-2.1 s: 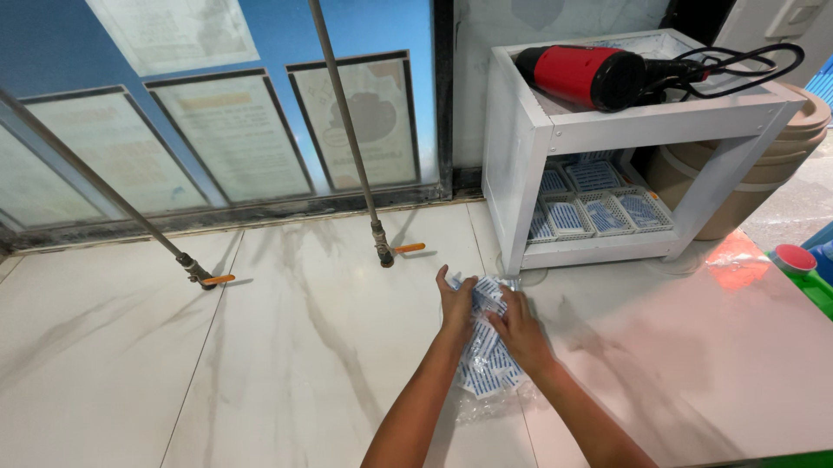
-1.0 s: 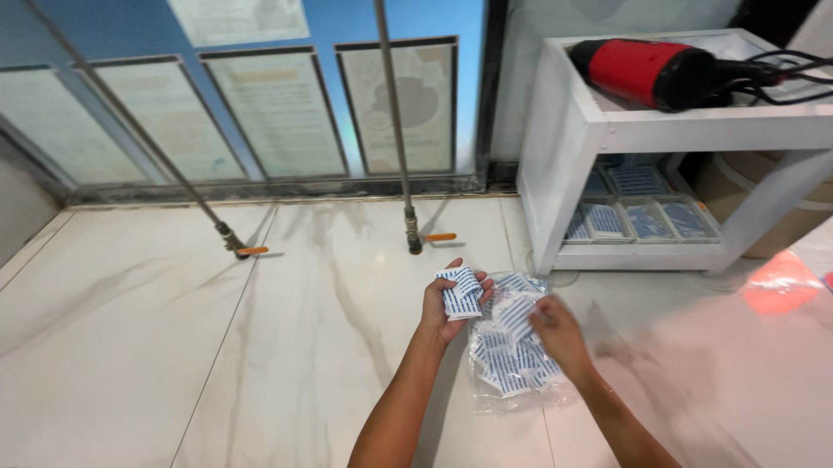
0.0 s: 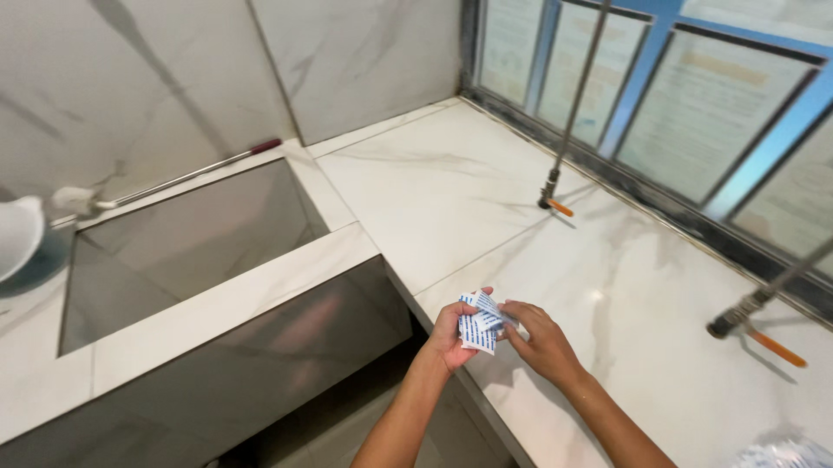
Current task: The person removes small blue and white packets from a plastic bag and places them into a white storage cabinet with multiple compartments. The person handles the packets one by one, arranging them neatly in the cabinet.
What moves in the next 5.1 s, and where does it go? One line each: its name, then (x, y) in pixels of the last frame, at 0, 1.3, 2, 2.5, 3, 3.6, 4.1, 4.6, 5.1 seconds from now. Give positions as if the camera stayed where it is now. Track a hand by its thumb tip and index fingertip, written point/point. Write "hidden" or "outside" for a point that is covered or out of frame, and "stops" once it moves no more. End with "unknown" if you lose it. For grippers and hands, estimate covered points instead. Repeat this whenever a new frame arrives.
clear plastic bag of packets: (787, 455) (787, 455) (787, 455) (787, 455) (787, 455) (787, 455) (787, 455) (787, 455) outside
stack of blue and white packets: (480, 322) (515, 302) (570, 309) (692, 359) outside hidden hidden outside outside
left hand: (474, 309)/(493, 289) (498, 277)/(507, 282) (555, 282)/(555, 291) (663, 347)/(667, 351) outside (760, 441)/(765, 429) (766, 446)/(770, 439) outside outside
right hand: (506, 327)/(502, 306) (531, 323)/(520, 293) (584, 318)/(577, 293) (711, 374)/(703, 351) outside outside outside outside outside

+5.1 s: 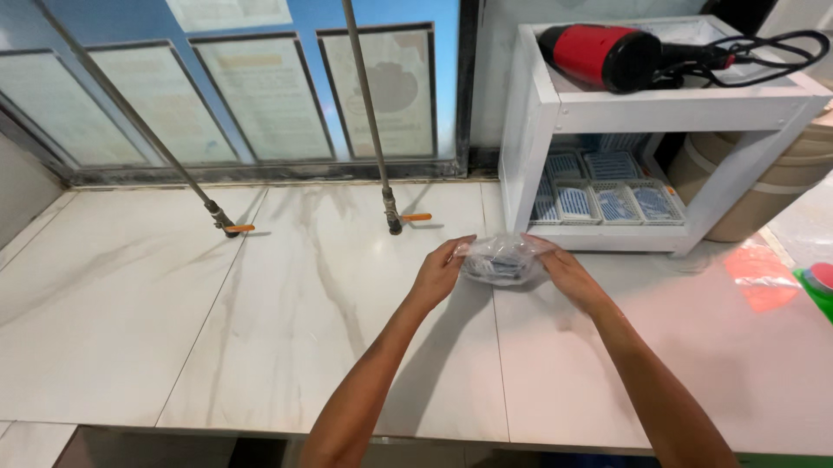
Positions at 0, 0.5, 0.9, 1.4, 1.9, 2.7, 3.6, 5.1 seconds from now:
clear plastic bag of packets: (500, 260) (504, 268) (498, 281) (472, 341) (472, 353) (481, 349) (495, 327) hidden
left hand: (465, 256)/(472, 247) (473, 242)/(476, 238) (468, 251)/(476, 251) (431, 377)/(443, 369) (416, 413)/(415, 408) (416, 418)/(422, 411) (453, 309)/(447, 322) (533, 254)/(519, 242)
right hand: (545, 254)/(529, 243) (545, 250)/(533, 258) (556, 252)/(533, 251) (485, 374)/(483, 359) (450, 424)/(446, 364) (465, 383)/(468, 350) (534, 325)/(532, 331) (594, 146)/(602, 131)

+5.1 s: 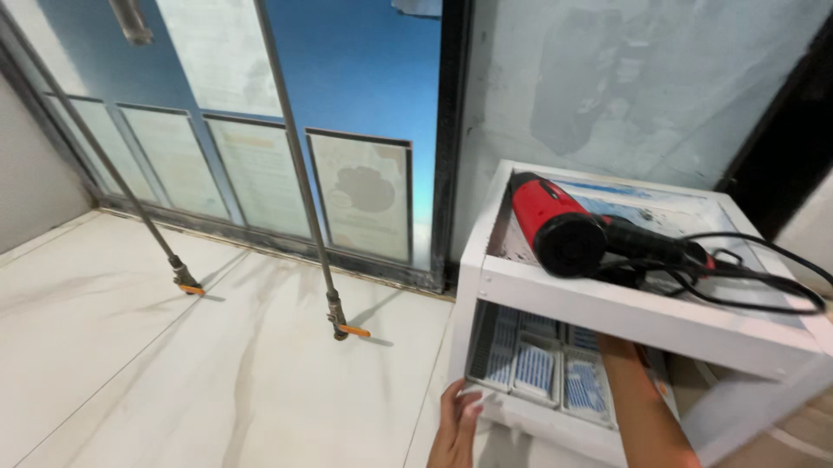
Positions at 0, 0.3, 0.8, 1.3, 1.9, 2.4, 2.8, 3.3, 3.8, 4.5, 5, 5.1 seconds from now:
clear plastic bag of bundled packets: hidden hidden hidden hidden hidden (601, 380) outside outside outside outside outside outside
left hand: (469, 409)/(462, 385) (414, 418)/(413, 406) (414, 420)/(418, 407) (438, 424)/(446, 411) (500, 379)/(499, 357) (548, 293)/(539, 284) (552, 335)/(534, 337) (416, 457)/(433, 467) (423, 456)/(427, 463) outside/(440, 455) outside outside
right hand: (585, 287)/(599, 272) (564, 283)/(579, 269) (539, 272)/(553, 255) (627, 296)/(644, 275) (601, 287)/(613, 264) (622, 407)/(628, 368) outside outside outside outside/(504, 464) (525, 454)/(526, 437) (511, 463)/(519, 443)

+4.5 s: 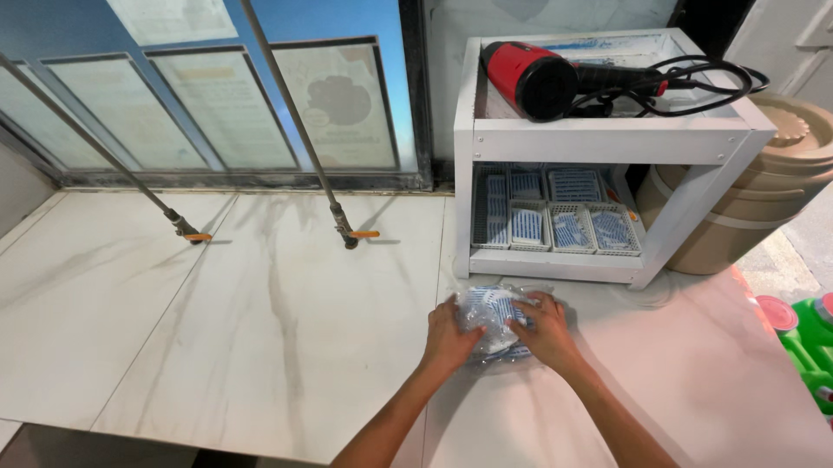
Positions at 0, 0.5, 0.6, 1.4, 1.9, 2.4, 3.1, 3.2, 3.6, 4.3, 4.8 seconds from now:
left hand: (479, 330)/(465, 302) (489, 349)/(491, 326) (489, 333)/(488, 308) (469, 321)/(479, 285) (470, 316)/(475, 281) (477, 315)/(481, 276) (483, 306)/(494, 268) (484, 304)/(494, 267) (487, 293)/(495, 274) (482, 291)/(489, 278) (496, 298)/(499, 284)
right hand: (512, 324)/(515, 304) (531, 290)/(530, 278) (522, 294)/(527, 279) (519, 314)/(520, 291) (497, 304)/(496, 289) (492, 301)/(504, 287) (505, 303)/(517, 291) (505, 301)/(514, 291) (544, 275)/(541, 273) (566, 226)/(560, 216) (516, 313)/(506, 309)

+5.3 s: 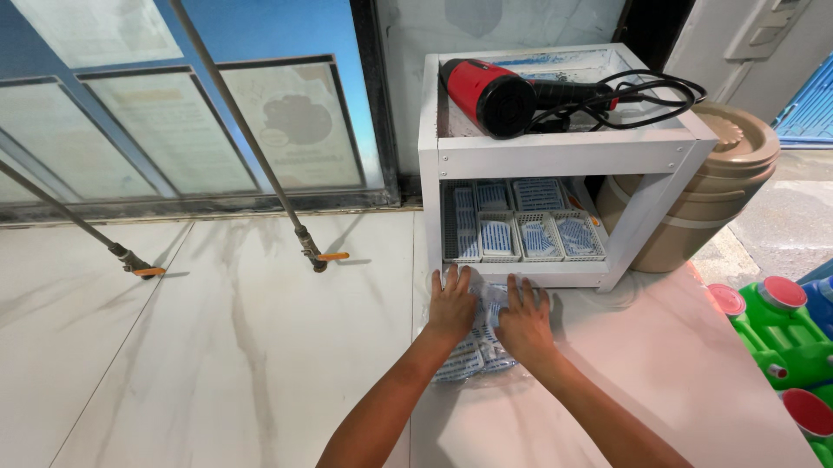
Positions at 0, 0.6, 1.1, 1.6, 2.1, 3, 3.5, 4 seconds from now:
few blue and white packets: hidden hidden (507, 274) (517, 259) (520, 243) (524, 224) (536, 224) (528, 220)
left hand: (472, 307)/(470, 304) (474, 303)/(471, 298) (494, 276)/(494, 283) (510, 274)/(512, 269) (509, 254)/(513, 254) (509, 235)/(513, 233) (514, 237)/(513, 229) (504, 232)/(502, 225)
right hand: (499, 331)/(506, 321) (510, 315)/(512, 306) (521, 280)/(517, 276) (531, 252)/(526, 253) (534, 239)/(529, 235) (557, 229)/(555, 217) (569, 210)/(569, 208) (562, 221)/(561, 214)

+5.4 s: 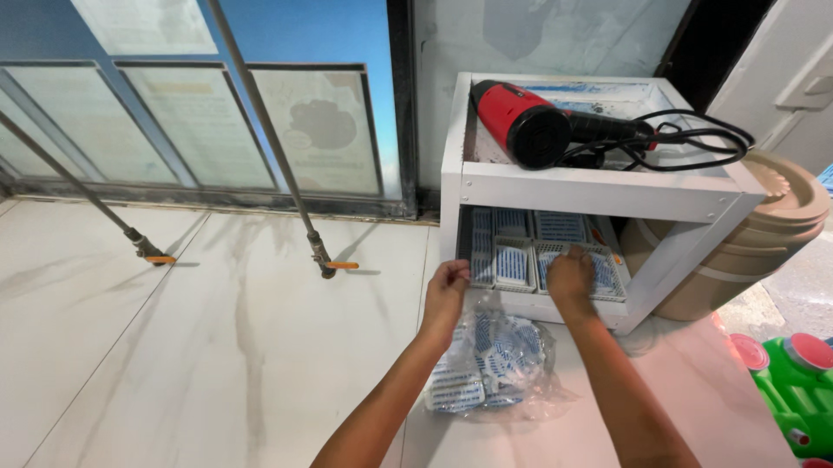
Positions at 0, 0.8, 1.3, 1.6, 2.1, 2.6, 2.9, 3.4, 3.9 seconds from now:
clear plastic bag of bundled packets: (488, 364) (491, 371) (485, 374) (487, 373) (493, 368) (492, 374) stops
bunch of blue and white packets: hidden hidden hidden hidden hidden (535, 333) (532, 326) (538, 284) (530, 283)
left hand: (472, 279)/(475, 266) (484, 361)/(488, 328) (476, 351)/(474, 340) (474, 351)/(475, 341) (493, 359)/(478, 334) (481, 348)/(487, 341) (488, 331)/(490, 326) (497, 279)/(499, 277) (517, 294)/(515, 292)
right hand: (553, 264)/(560, 265) (515, 355)/(524, 349) (513, 345)/(520, 331) (511, 343)/(522, 335) (516, 355)/(517, 347) (552, 325)/(547, 326) (545, 318)/(540, 316) (552, 275)/(549, 271) (540, 279)/(540, 277)

